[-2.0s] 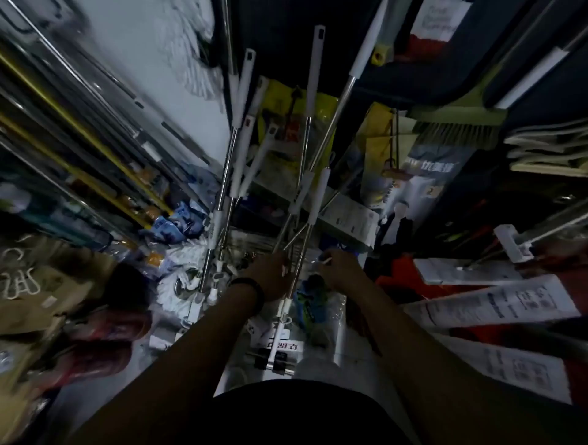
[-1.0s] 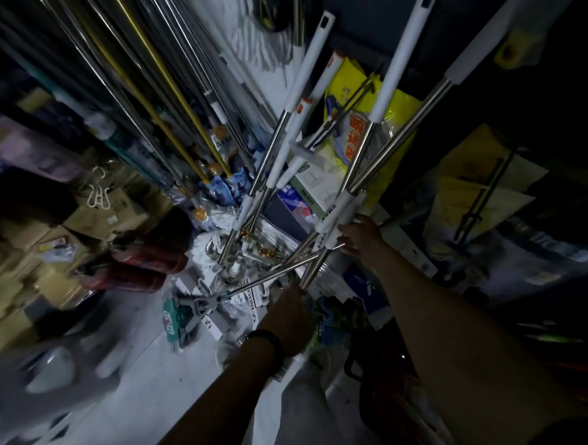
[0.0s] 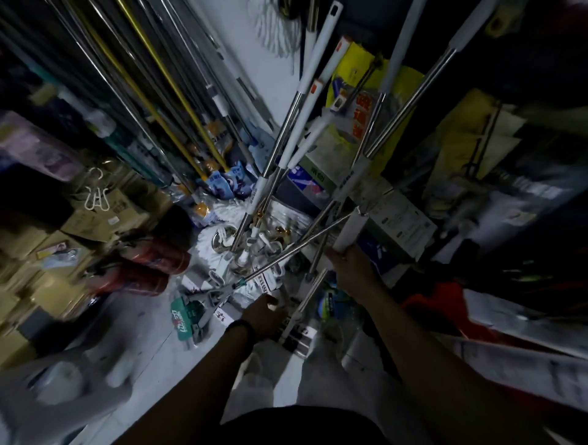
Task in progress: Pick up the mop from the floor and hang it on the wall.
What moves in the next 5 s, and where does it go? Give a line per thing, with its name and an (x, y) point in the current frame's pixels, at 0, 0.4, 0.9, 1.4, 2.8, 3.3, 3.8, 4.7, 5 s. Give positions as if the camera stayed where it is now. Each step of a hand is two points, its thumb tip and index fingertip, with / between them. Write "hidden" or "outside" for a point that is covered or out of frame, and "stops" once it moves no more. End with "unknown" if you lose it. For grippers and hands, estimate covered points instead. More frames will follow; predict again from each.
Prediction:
white-handled mop with flat black and gray head: (310, 294) (283, 288) (285, 260) (325, 232) (510, 183) outside hidden hidden hidden
left hand: (285, 312)/(277, 308) (290, 311)/(288, 289) (320, 224)/(310, 232) (287, 56)/(290, 111) (520, 198)/(515, 148) unknown
right hand: (320, 241)/(333, 247) (295, 208)/(305, 206) (290, 286)/(297, 274) (329, 278)/(353, 284) outside unknown

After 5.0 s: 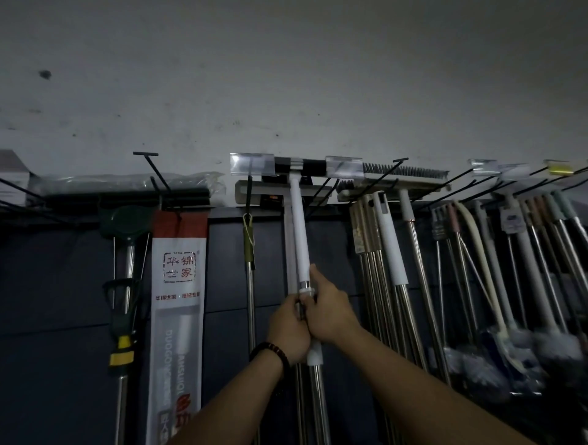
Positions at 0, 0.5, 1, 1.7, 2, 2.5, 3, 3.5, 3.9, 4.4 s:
white-handled mop with flat black and gray head: (315, 363) (308, 372) (304, 378) (304, 377) (304, 377) (304, 377) hidden hidden hidden hidden
left hand: (308, 304)/(315, 300) (306, 317)/(312, 316) (298, 341)/(305, 342) outside outside unknown
right hand: (304, 294)/(312, 260) (298, 313)/(307, 274) (293, 331)/(307, 290) outside outside unknown

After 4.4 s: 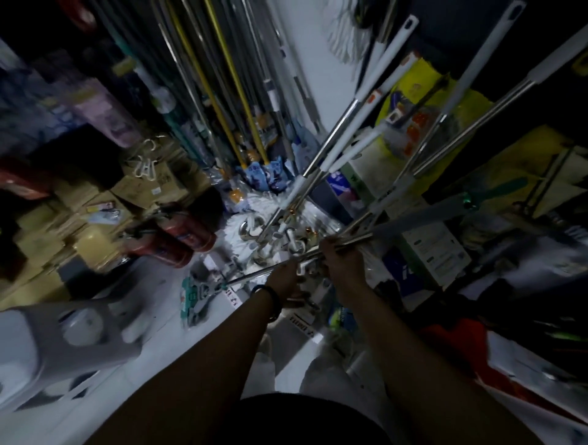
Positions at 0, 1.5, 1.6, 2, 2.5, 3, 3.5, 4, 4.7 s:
sponge mop with green head: (326, 250) (283, 274) (309, 263) (297, 266) (304, 248) (293, 275) (300, 258) (317, 186) (457, 144)
left hand: (297, 254)/(302, 268) (236, 275)/(236, 274) (237, 270)/(240, 269) unknown
right hand: (321, 242)/(323, 244) (289, 256)/(275, 274) (262, 269)/(256, 288) (242, 264)/(252, 253) (252, 258)/(271, 252) (285, 281)/(297, 285) (283, 260)/(293, 257) (273, 133)/(268, 136) outside

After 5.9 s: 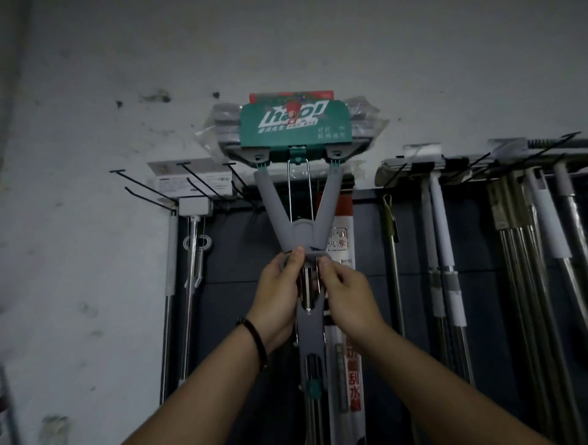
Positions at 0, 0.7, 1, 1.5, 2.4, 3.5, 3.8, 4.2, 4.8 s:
sponge mop with green head: (315, 408) (301, 337) (294, 343) (294, 340) (289, 338) (297, 343) (298, 344) (299, 368) (299, 368)
left hand: (300, 251)/(313, 257) (290, 216)/(301, 225) (290, 232)/(301, 240) (289, 239)/(299, 248) (286, 247)/(287, 250) (289, 275)/(291, 267) (296, 284)/(283, 277) (277, 349)/(277, 340) outside
right hand: (322, 256)/(304, 263) (305, 222)/(293, 239) (303, 237)/(292, 255) (301, 243)/(290, 257) (294, 249)/(293, 265) (295, 278)/(297, 276) (294, 285)/(309, 277) (282, 348)/(288, 345) outside

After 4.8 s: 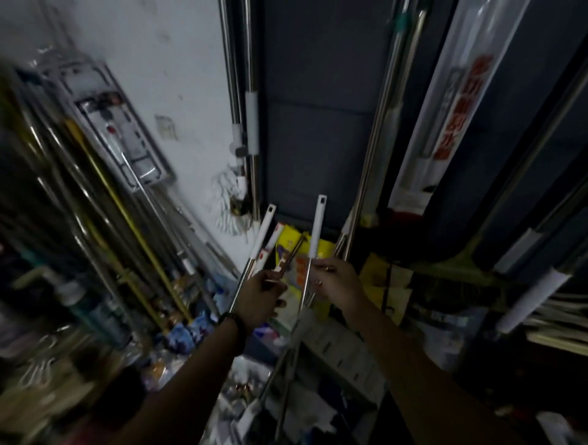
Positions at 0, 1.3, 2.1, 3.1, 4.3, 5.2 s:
sponge mop with white boxed head and red lettering: (301, 328) (289, 325) (279, 397) outside outside outside
left hand: (282, 290)/(283, 284) (260, 378)/(262, 377) outside outside outside (20, 414)/(47, 400)
right hand: (313, 273)/(313, 274) (304, 264)/(307, 270) (267, 391)/(275, 393) outside outside outside

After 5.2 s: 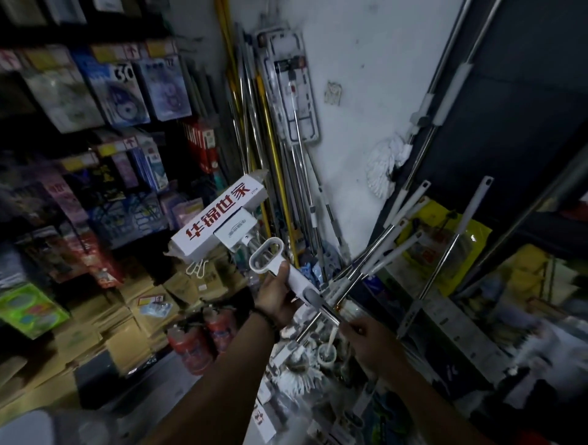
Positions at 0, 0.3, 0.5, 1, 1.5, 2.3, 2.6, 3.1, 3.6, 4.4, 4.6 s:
sponge mop with white boxed head and red lettering: (386, 362) (399, 350) (418, 304) (506, 190) (535, 61) outside outside outside outside outside outside
left hand: (286, 265)/(288, 265) (333, 221)/(336, 218) (380, 190)/(379, 186) (530, 81)/(522, 92) outside outside outside outside outside outside outside
right hand: (341, 324)/(347, 342) (359, 296)/(365, 312) (391, 225)/(396, 255) (494, 125)/(478, 126) outside outside outside outside outside outside outside

